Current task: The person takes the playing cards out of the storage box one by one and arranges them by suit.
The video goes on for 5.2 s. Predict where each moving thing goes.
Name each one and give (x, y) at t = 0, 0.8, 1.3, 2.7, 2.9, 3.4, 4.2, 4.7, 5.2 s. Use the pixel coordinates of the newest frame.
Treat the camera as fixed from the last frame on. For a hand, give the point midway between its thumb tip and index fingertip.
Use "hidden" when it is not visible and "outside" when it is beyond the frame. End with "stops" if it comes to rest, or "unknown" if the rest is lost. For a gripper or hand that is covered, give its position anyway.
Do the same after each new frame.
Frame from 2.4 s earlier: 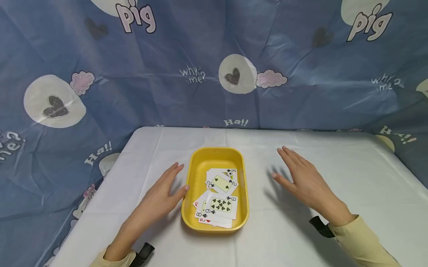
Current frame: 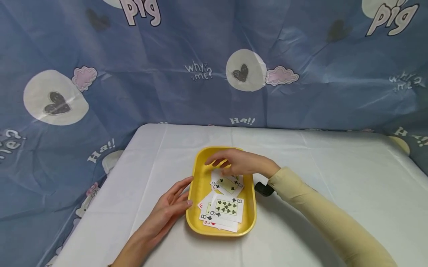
two of clubs playing card: (227, 185) (215, 187) (216, 186) (225, 156) (232, 152) (258, 149) (267, 169) (266, 173) (265, 176)
right hand: (210, 169) (204, 180) (206, 186) (220, 148) (229, 145) (256, 143) (264, 164) (262, 169) (257, 158)

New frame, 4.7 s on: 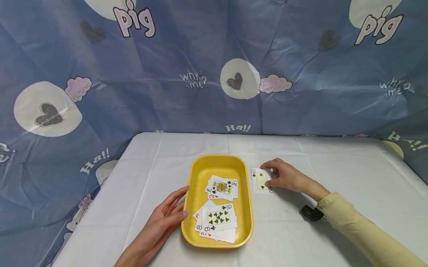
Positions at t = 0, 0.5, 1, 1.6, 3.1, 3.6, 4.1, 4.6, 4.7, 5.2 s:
king of spades playing card: (222, 187) (222, 187) (222, 187) (221, 186) (210, 181) (213, 180) (225, 179) (240, 171) (245, 171) (264, 170)
right hand: (259, 176) (253, 165) (225, 174) (206, 183) (198, 177) (205, 173) (220, 170) (234, 161) (238, 161) (259, 161)

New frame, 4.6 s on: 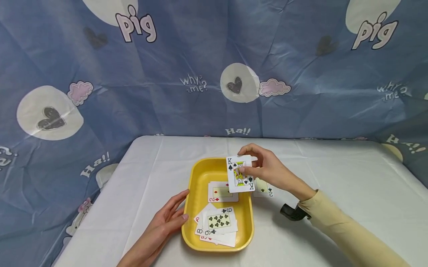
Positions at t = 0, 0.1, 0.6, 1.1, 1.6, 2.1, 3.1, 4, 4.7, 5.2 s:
king of spades playing card: (240, 174) (245, 173) (264, 173) (279, 175) (287, 182) (288, 185) stops
two of diamonds playing card: (223, 192) (223, 192) (223, 192) (223, 192) (223, 192) (223, 192) (223, 192) (223, 192) (217, 195) (216, 196)
right hand: (234, 164) (238, 163) (259, 163) (275, 166) (283, 175) (283, 180) (256, 167) (213, 188) (208, 191) (204, 194)

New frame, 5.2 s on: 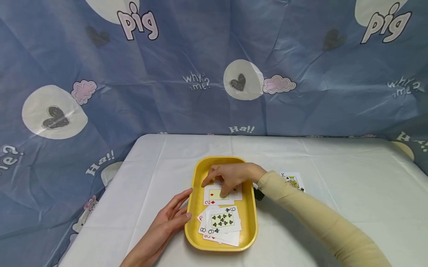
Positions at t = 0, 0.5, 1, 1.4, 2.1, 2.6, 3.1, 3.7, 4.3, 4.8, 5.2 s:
two of diamonds playing card: (219, 195) (216, 195) (214, 187) (218, 182) (238, 172) (265, 166) (303, 167) (323, 179) (322, 184) stops
right hand: (208, 192) (209, 192) (206, 180) (210, 174) (234, 162) (262, 157) (301, 158) (319, 171) (315, 179) (315, 177) (301, 171)

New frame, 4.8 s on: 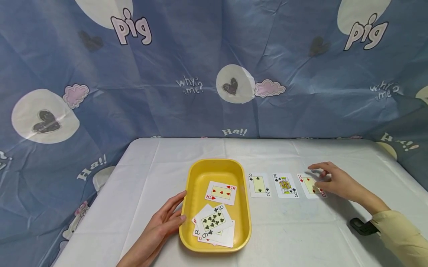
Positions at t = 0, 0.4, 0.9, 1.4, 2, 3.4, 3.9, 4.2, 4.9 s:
three of hearts playing card: (221, 193) (221, 193) (221, 193) (221, 193) (221, 193) (207, 189) (210, 186) (212, 184) (231, 173)
right hand: (306, 177) (292, 171) (259, 174) (228, 185) (209, 188) (199, 186) (203, 179) (206, 177) (229, 165)

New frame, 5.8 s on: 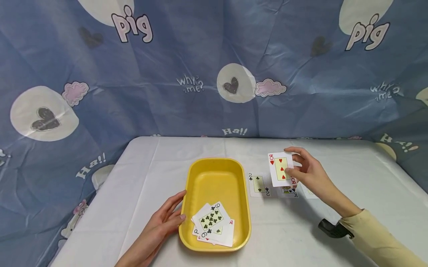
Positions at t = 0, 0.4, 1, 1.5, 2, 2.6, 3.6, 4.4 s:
three of hearts playing card: (282, 169) (306, 168) (336, 180) (337, 185) stops
nine of clubs playing card: (211, 219) (211, 219) (211, 219) (211, 219) (211, 219) (211, 219) (210, 219) (211, 195)
eight of spades playing card: (210, 222) (210, 222) (210, 222) (210, 222) (210, 222) (210, 222) (210, 222) (211, 201)
right hand: (280, 161) (302, 160) (331, 172) (332, 178) (303, 171) (256, 180) (201, 227) (199, 192)

